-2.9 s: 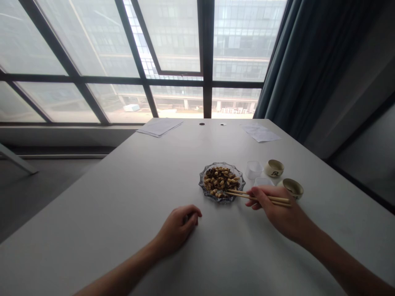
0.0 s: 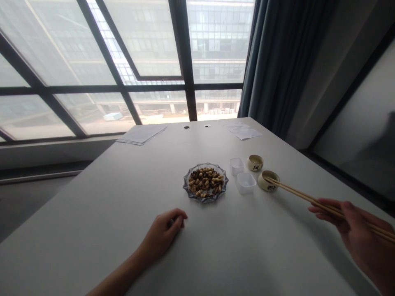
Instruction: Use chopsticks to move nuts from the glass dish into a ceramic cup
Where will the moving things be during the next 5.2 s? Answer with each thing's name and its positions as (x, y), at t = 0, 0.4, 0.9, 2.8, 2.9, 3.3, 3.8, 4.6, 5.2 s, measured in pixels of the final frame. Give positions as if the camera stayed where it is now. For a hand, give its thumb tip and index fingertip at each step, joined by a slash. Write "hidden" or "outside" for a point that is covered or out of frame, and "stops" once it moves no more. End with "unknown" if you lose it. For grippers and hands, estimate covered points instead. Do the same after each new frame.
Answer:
pair of wooden chopsticks: (329, 210) (281, 201) (235, 196) (338, 207) (338, 207) (328, 214) (313, 211) (234, 186) (234, 188)
right hand: (336, 200)/(323, 201) (279, 192)/(267, 192) (229, 191)/(226, 199) (356, 200)/(340, 202) (356, 200)/(340, 202) (334, 204)/(320, 205) (326, 202)/(305, 204) (223, 183)/(229, 196) (224, 185)/(229, 198)

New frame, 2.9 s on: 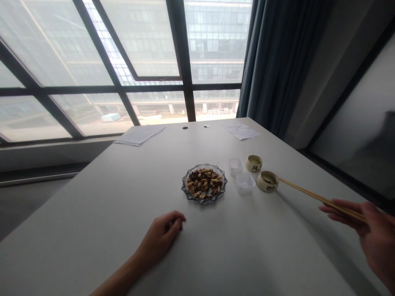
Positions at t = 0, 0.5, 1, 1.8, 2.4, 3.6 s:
pair of wooden chopsticks: (338, 207) (328, 215) (312, 212) (232, 187) (233, 190) (240, 189)
right hand: (356, 201)/(339, 202) (334, 204)/(320, 205) (326, 203)/(305, 205) (222, 184)/(227, 197) (223, 187)/(227, 200) (233, 181)/(230, 188)

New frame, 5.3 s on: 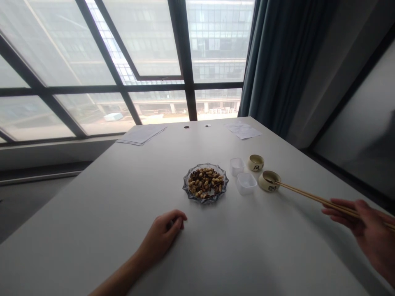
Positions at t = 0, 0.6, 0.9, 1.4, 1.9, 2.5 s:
pair of wooden chopsticks: (335, 206) (326, 207) (298, 197) (222, 172) (236, 175) (234, 178)
right hand: (353, 202)/(333, 204) (342, 198)/(325, 203) (299, 185)/(287, 189) (206, 164)/(216, 176) (224, 167)/(225, 175) (225, 170)/(226, 177)

